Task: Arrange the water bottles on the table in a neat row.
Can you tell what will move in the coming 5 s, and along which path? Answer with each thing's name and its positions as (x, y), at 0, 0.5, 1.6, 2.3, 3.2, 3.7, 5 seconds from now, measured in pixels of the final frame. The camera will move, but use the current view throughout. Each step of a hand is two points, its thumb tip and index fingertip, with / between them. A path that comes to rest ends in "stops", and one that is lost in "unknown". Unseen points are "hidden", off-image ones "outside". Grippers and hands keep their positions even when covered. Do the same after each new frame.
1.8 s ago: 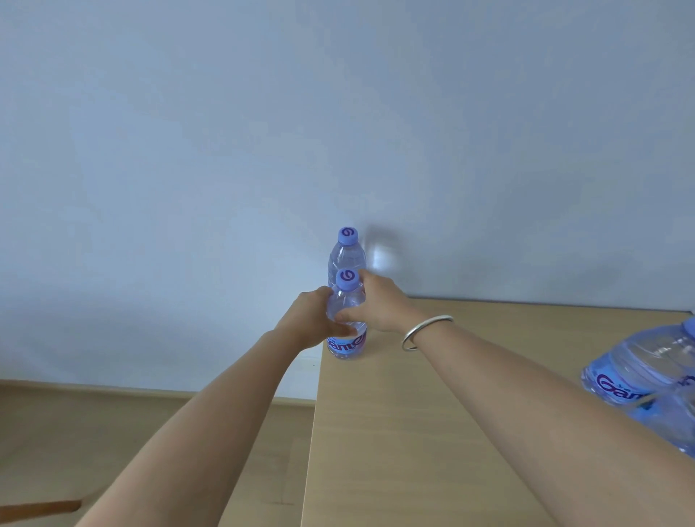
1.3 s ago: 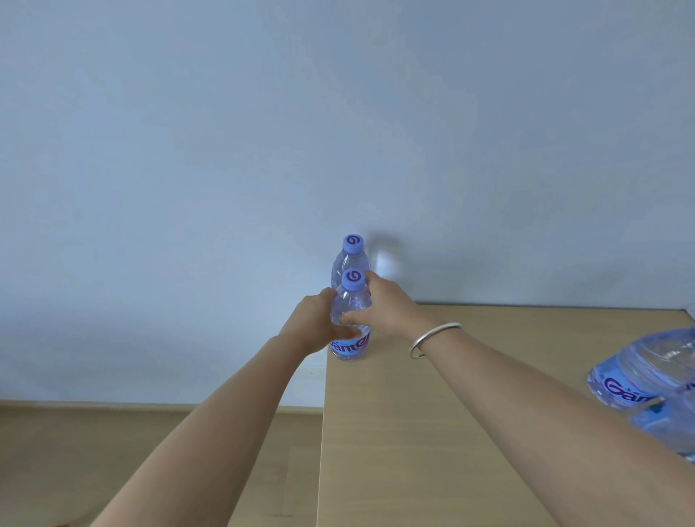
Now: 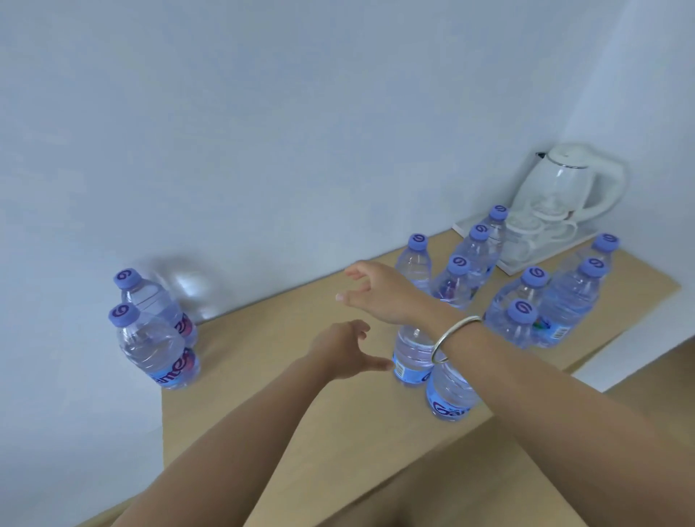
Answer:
clear water bottle with purple cap: (414, 353) (422, 343) (288, 386) (281, 384) (152, 426) (148, 395) (156, 386)
left hand: (393, 362)/(367, 325) (431, 363)/(418, 320) (301, 407)/(292, 359) (306, 406)/(277, 368) (159, 433)/(160, 408) (166, 409)/(159, 380) (253, 439)/(241, 458)
right hand: (335, 292)/(341, 270) (418, 341)/(404, 312) (279, 383)/(279, 363) (274, 393)/(260, 362) (131, 417)/(118, 381) (142, 405)/(131, 360) (202, 371)/(204, 350)

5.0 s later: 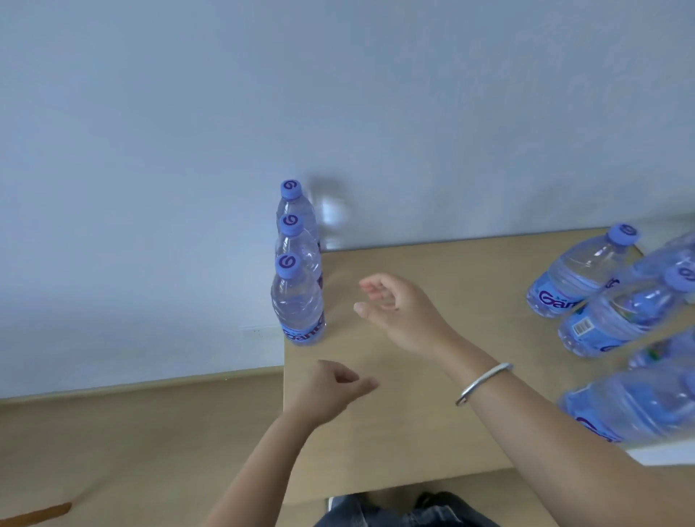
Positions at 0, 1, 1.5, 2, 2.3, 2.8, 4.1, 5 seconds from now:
clear water bottle with purple cap: (630, 405) (616, 399) (594, 391) (538, 402) (466, 395) (323, 386) (301, 343) (297, 349)
left hand: (376, 382)/(357, 394) (680, 448)/outside (658, 434)/(630, 375) (614, 431)/(587, 393) (517, 431)/(476, 374) (337, 434)/(320, 380) (312, 375)/(283, 335) (328, 395)/(296, 411)
right hand: (354, 304)/(355, 283) outside (657, 384)/(678, 361) (604, 384)/(590, 368) (499, 381)/(523, 380) (310, 406)/(305, 361) (288, 354)/(275, 324) (312, 354)/(313, 308)

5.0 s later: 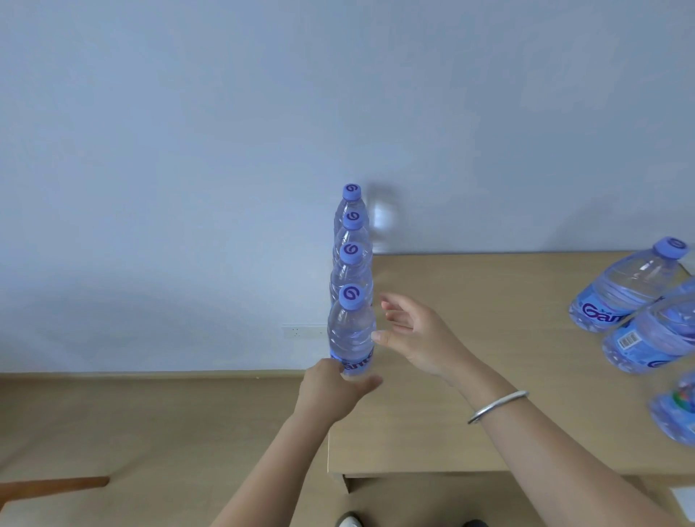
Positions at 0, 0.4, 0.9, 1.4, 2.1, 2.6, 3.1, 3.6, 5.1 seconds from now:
clear water bottle with purple cap: (675, 407) (675, 407) (675, 407) (652, 393) (628, 393) (586, 377) (498, 375) (389, 393) (356, 373)
left hand: (377, 376)/(346, 388) (506, 380)/(465, 349) outside/(679, 369) outside outside outside/(666, 362) (577, 425)/(548, 373) (417, 435)/(402, 379) (368, 407)/(353, 356)
right hand: (370, 331)/(372, 292) (493, 337)/(491, 302) outside outside outside (692, 403)/outside (564, 391)/(554, 346) (399, 404)/(394, 355) (341, 398)/(343, 347)

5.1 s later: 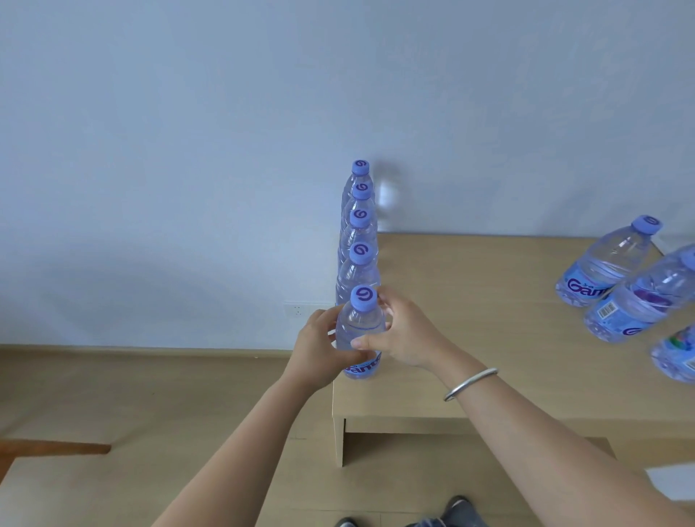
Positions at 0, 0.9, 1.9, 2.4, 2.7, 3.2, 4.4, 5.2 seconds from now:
clear water bottle with purple cap: (641, 298) (641, 298) (641, 298) (641, 298) (645, 294) (629, 298) (577, 302) (496, 293)
left hand: (373, 353)/(360, 309) (370, 348)/(358, 306) (480, 400)/(448, 380) (620, 352)/(585, 322) (655, 323)/(611, 284) (647, 324)/(619, 281) (614, 311)/(578, 287) (515, 303)/(499, 282)
right hand: (350, 341)/(353, 297) (353, 338)/(358, 289) (484, 343)/(489, 308) (664, 320)/(682, 298) (649, 296)/(679, 270) (626, 294)/(648, 269) (596, 294)/(582, 256) (511, 288)/(490, 260)

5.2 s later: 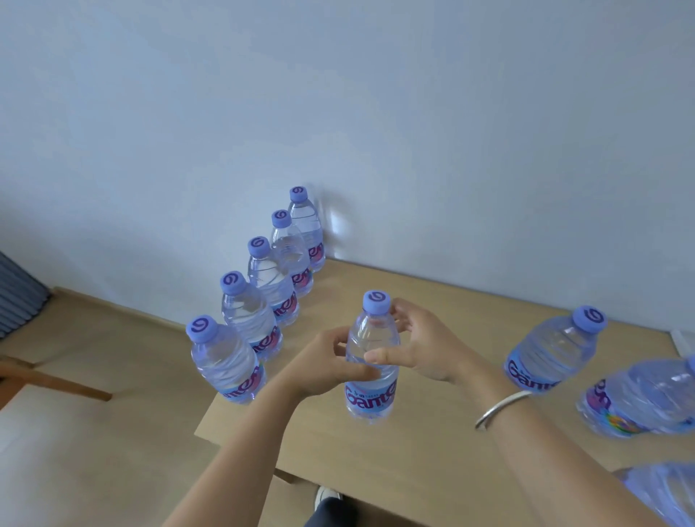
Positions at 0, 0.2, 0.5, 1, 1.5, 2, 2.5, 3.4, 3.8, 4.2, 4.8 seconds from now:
clear water bottle with purple cap: (372, 356) (362, 318) (352, 275) (342, 242) (341, 231) stops
clear water bottle with purple cap: (554, 351) (554, 351) (554, 351) (554, 351) (554, 351) (554, 351) (554, 351) (509, 348) (472, 336) (427, 359) (371, 344)
left hand: (377, 374)/(380, 346) (366, 331)/(362, 309) (354, 285)/(344, 267) (344, 252)/(334, 241) (341, 246)/(338, 246) (367, 281)/(347, 269) (479, 358)/(457, 317) (506, 385)/(493, 338) (477, 356)/(476, 327) (430, 370)/(433, 347) (374, 354)/(379, 324)
right hand: (364, 357)/(369, 319) (350, 317)/(360, 288) (337, 273)/(351, 249) (329, 243)/(339, 219) (330, 237)/(338, 215) (366, 238)/(388, 217) (518, 327)/(531, 306) (493, 335)/(526, 316) (456, 323)/(468, 301) (421, 354)/(426, 316) (362, 343)/(372, 306)

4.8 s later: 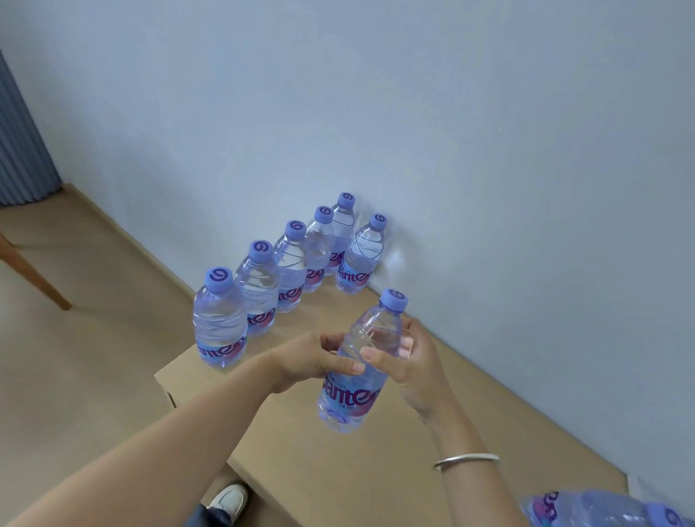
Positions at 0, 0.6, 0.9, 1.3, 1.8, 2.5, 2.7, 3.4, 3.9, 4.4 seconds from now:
clear water bottle with purple cap: (363, 361) (335, 301) (344, 285) (347, 274) stops
clear water bottle with purple cap: (597, 511) (597, 511) (597, 511) (597, 511) (597, 511) (597, 511) (597, 511) (597, 511) (581, 515) (518, 475)
left hand: (362, 371)/(377, 346) (335, 307)/(342, 278) (332, 310)/(328, 288) (342, 310)/(338, 280) (348, 303)/(335, 270) (344, 305)/(330, 273) (346, 316)/(327, 282) outside/(501, 452) outside/(501, 461) (514, 498)/(532, 440)
right hand: (360, 355)/(378, 327) (326, 296)/(345, 278) (326, 284)/(351, 267) (330, 274)/(353, 256) (337, 271)/(357, 254) (337, 272)/(353, 247) (339, 270)/(366, 250) (628, 506)/(667, 504) (597, 503)/(647, 506) (548, 491)/(572, 463)

